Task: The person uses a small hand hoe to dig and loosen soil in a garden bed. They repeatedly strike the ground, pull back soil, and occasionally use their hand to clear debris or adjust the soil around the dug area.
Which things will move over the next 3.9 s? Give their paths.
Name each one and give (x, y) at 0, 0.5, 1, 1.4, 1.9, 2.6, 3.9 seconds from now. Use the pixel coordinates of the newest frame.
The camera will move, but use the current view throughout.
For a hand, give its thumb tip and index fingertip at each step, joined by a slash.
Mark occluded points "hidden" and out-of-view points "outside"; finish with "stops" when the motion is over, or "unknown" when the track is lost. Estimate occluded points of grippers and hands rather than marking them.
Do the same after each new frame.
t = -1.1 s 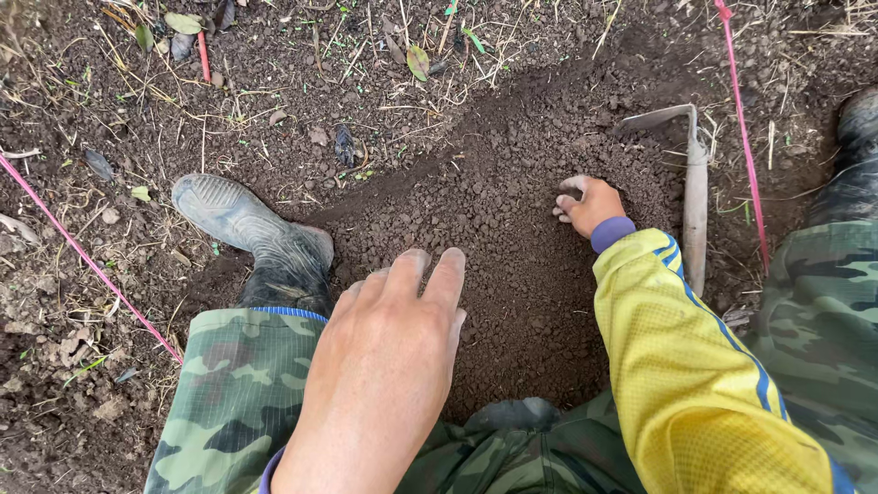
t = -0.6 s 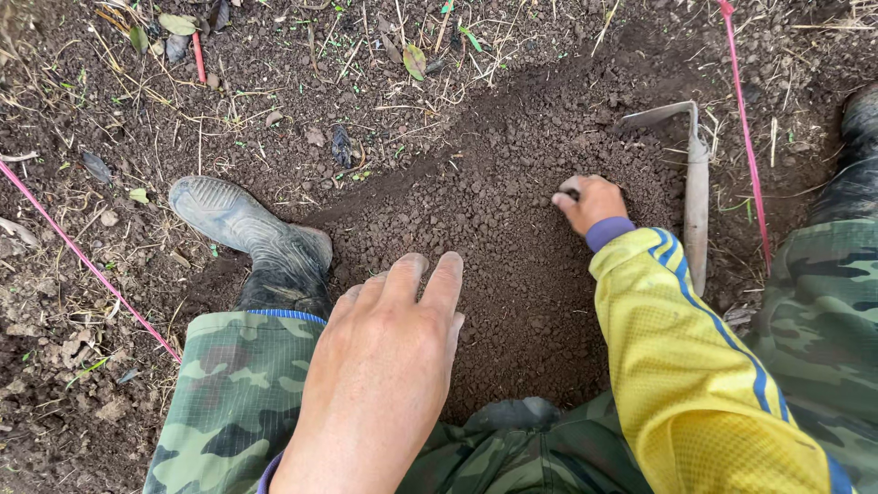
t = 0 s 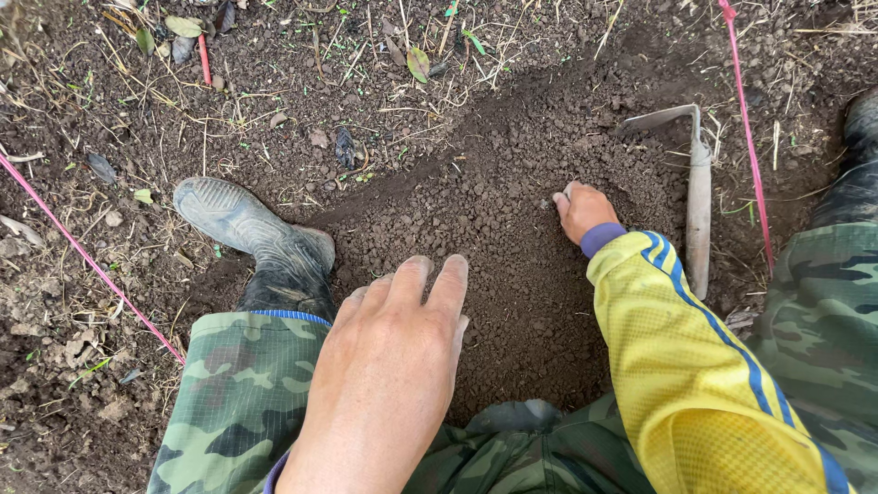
left hand: (454, 327)/(456, 256) (457, 329)/(456, 256) (448, 324)/(452, 259) (461, 325)/(462, 257) (467, 327)/(463, 262) (467, 326)/(463, 265) (465, 320)/(457, 278)
right hand: (541, 177)/(559, 181) (524, 158)/(530, 159) (524, 171)/(516, 170) (500, 187)/(483, 169) (493, 209)/(494, 188) (569, 208)/(586, 212) (602, 215)/(605, 197)

